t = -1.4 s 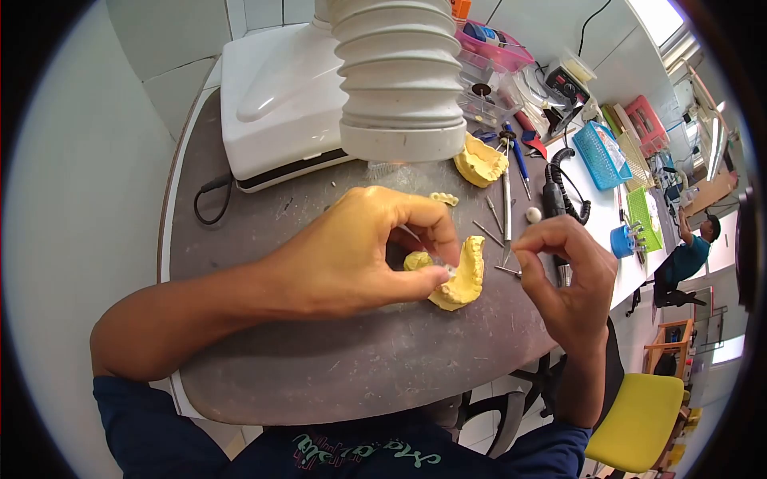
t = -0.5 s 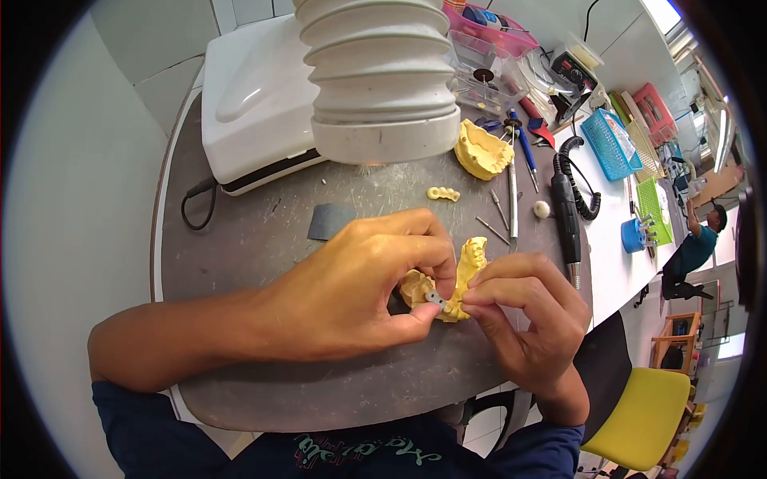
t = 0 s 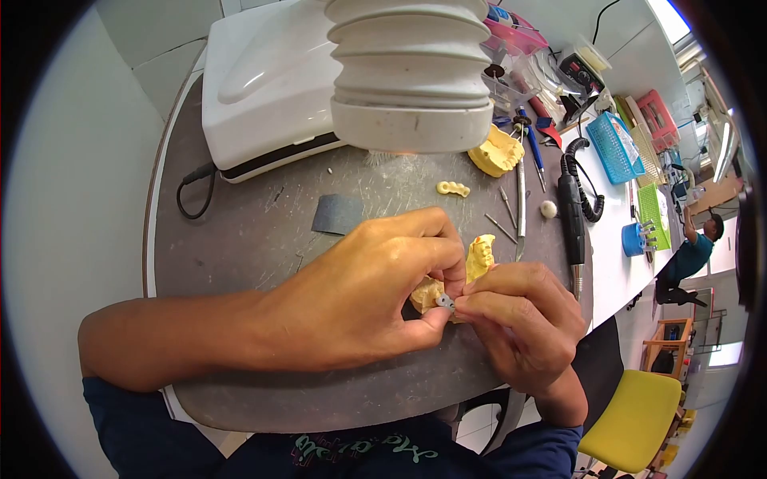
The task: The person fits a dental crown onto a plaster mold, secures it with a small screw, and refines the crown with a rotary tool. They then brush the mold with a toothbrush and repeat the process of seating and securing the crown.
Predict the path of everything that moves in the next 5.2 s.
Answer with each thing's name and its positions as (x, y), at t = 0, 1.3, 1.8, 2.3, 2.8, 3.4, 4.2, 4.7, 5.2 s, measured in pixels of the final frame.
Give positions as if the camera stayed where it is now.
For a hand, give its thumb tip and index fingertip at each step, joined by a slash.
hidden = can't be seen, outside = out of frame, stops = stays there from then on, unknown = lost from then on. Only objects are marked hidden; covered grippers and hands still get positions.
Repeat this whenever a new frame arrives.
small silver screwdriver: hidden (564, 268) (479, 309) (469, 311) (464, 310) (467, 309) (473, 309) (480, 316) (481, 313)
right hand: (459, 311)/(466, 291) (560, 274)/(567, 266) (501, 316)/(502, 297) (497, 327)/(490, 307) (490, 338)/(487, 305) (472, 330)/(499, 302) (485, 326)/(492, 303) (472, 336)/(503, 305) (475, 329)/(509, 303)

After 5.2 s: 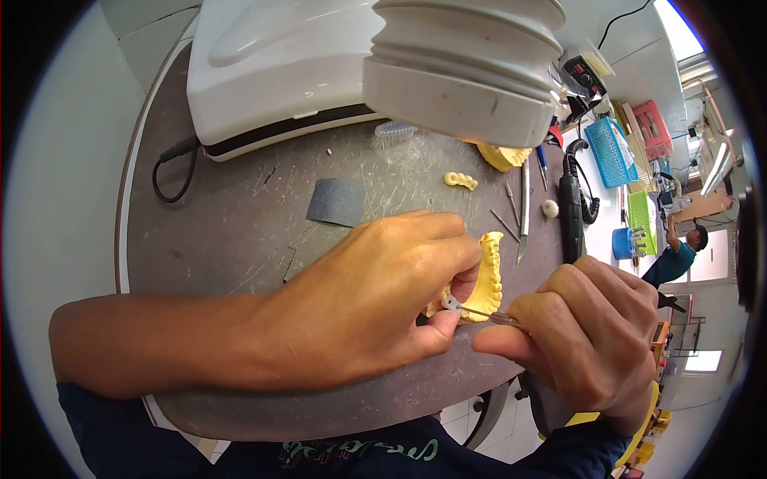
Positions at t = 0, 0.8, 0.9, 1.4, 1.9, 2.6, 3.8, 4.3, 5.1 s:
small grey-white dental crown: (451, 303) (451, 302) (451, 302) (452, 302) (464, 297) (471, 225) (469, 230) (470, 228) (472, 225)
small silver screwdriver: (495, 317) (498, 317) (497, 315) (545, 296) (523, 285) (523, 285) hidden hidden hidden
black rotary tool with coiled cord: (572, 217) (572, 217) (572, 217) (572, 217) (572, 217) (646, 240) (597, 289) (588, 295) (600, 294)
left hand: (438, 307)/(445, 285) (439, 306)/(446, 284) (439, 306)/(446, 284) (435, 306)/(445, 285) (446, 297)/(462, 277) (466, 231)/(470, 212) (467, 242)/(455, 204) (467, 240)/(454, 203) (467, 232)/(459, 203)
right hand: (486, 334)/(524, 308) (476, 342)/(531, 309) (486, 334)/(529, 308) (547, 308)/(564, 286) (555, 268)/(578, 260) (645, 224)/(623, 240) (488, 276)/(513, 244) (482, 258)/(505, 234) (496, 268)/(520, 242)

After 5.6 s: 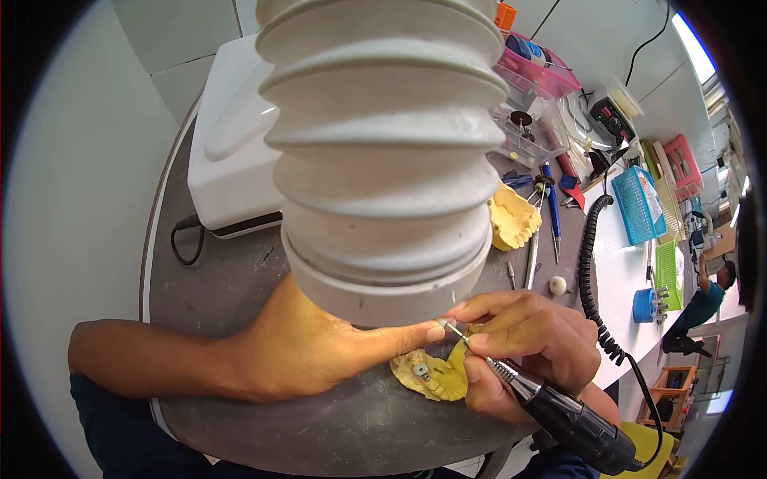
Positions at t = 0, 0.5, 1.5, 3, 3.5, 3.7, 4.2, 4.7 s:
small grey-white dental crown: (442, 323) (442, 324) (443, 325) (444, 325) (456, 349) (453, 347) (446, 344) (441, 332)
black rotary tool with coiled cord: (556, 411) (554, 411) (556, 409) (568, 397) (671, 329) (629, 307) (583, 299) (583, 299)
left hand: (427, 329)/(431, 299) (425, 333)/(426, 303) (419, 332)/(428, 306) (421, 329)/(430, 311) (439, 356)/(464, 339) (446, 456)/(474, 448) (432, 346)/(438, 329) (436, 338)/(434, 317)
right hand: (463, 352)/(482, 340) (452, 352)/(472, 340) (460, 355)/(478, 341) (459, 354)/(476, 333) (624, 321)/(605, 329) (594, 330)/(603, 309) (575, 328)/(595, 310) (450, 374)/(446, 361)

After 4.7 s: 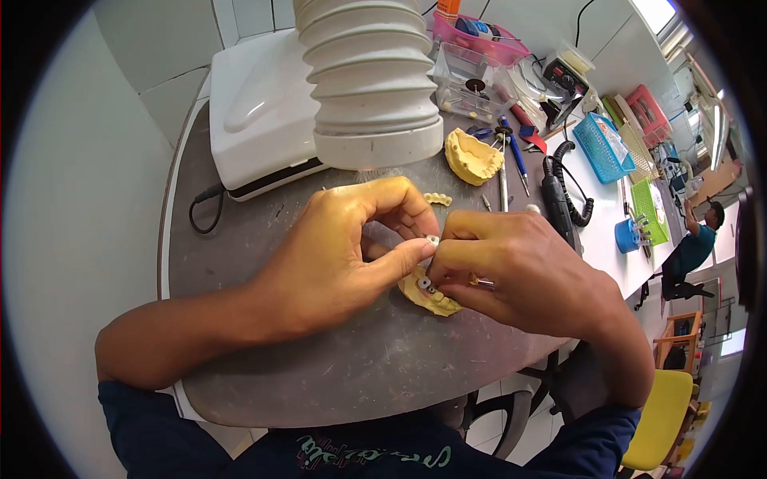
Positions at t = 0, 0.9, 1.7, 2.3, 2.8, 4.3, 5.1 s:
small grey-white dental crown: (433, 241) (433, 289) (426, 292) stops
tiny metal screw: hidden (506, 268) (439, 296) hidden hidden hidden hidden
small silver screwdriver: (482, 283) (482, 283) (482, 283) (482, 283) (488, 283) (455, 294) (448, 294)
left hand: (429, 244)/(424, 230) (415, 295)/(424, 278) stops
right hand: (449, 283)/(443, 273) (520, 276)/(521, 264) (460, 298)/(452, 287) (454, 305)/(437, 288) (482, 299)/(477, 271) (466, 304)/(467, 281) (472, 308)/(467, 288)

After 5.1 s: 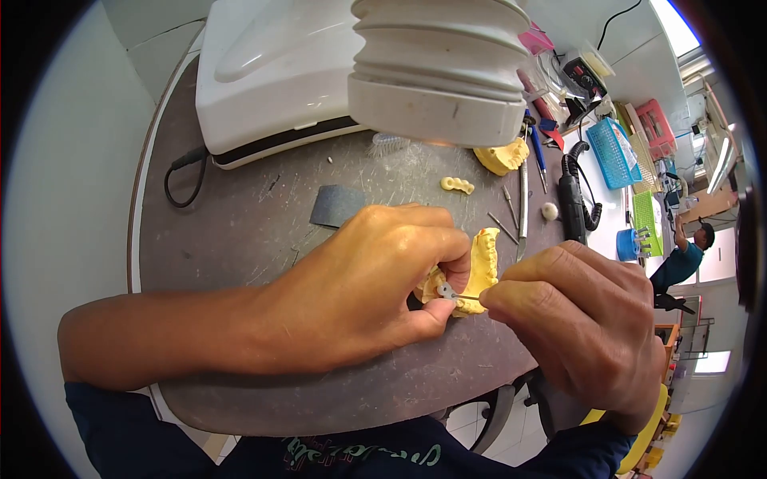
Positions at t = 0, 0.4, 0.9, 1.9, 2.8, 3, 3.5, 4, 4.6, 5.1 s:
small silver screwdriver: (473, 298) (491, 302) (492, 304) (491, 305) (496, 309) (496, 308) (492, 310) (478, 302) (492, 306) (484, 304)
right hand: (500, 316)/(503, 296) (479, 320)/(511, 292) (468, 315)/(507, 294) (487, 321)/(510, 295) (488, 325)/(510, 298) (493, 327)/(520, 307) (502, 324)/(520, 307) (497, 321)/(517, 304) (466, 321)/(500, 291) (508, 319)/(516, 304)

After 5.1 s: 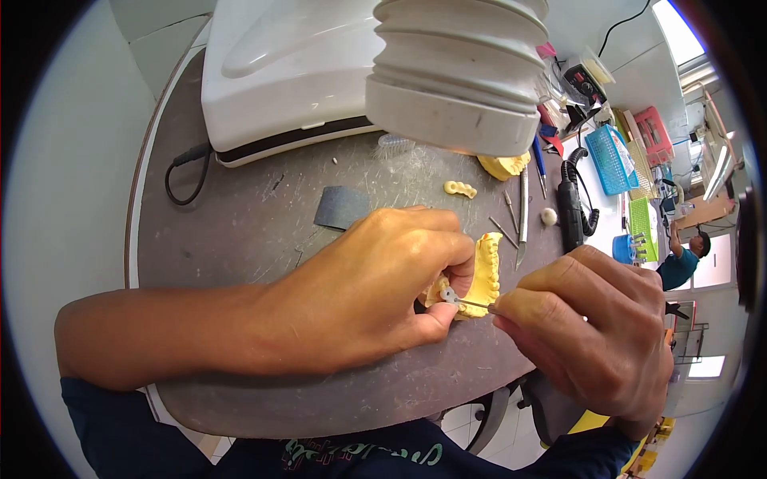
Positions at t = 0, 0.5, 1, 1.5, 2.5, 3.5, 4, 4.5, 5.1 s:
small grey-white dental crown: (448, 295) (448, 295) (449, 295) (449, 294) (449, 296) (454, 214) hidden hidden hidden
small silver screwdriver: (487, 308) (488, 308) (492, 306) (500, 303) (540, 294) (532, 261) (532, 261) (532, 261) hidden
black rotary tool with coiled cord: (569, 217) (569, 217) (569, 217) (569, 217) (569, 217) (571, 228) (655, 229) (606, 261) (602, 264)
left hand: (438, 305)/(447, 281) (439, 304)/(447, 280) (437, 304)/(447, 280) (437, 305)/(445, 279) (436, 301)/(445, 279) (453, 216)/(457, 201) (473, 214)/(456, 181) (452, 231)/(417, 174) (452, 235)/(415, 178)
right hand: (510, 322)/(519, 308) (502, 327)/(516, 315) (519, 341)/(511, 314) (486, 324)/(530, 301) (534, 303)/(558, 291) (554, 262)/(589, 275) (640, 222)/(589, 191) (501, 252)/(532, 218) (495, 271)/(522, 231)

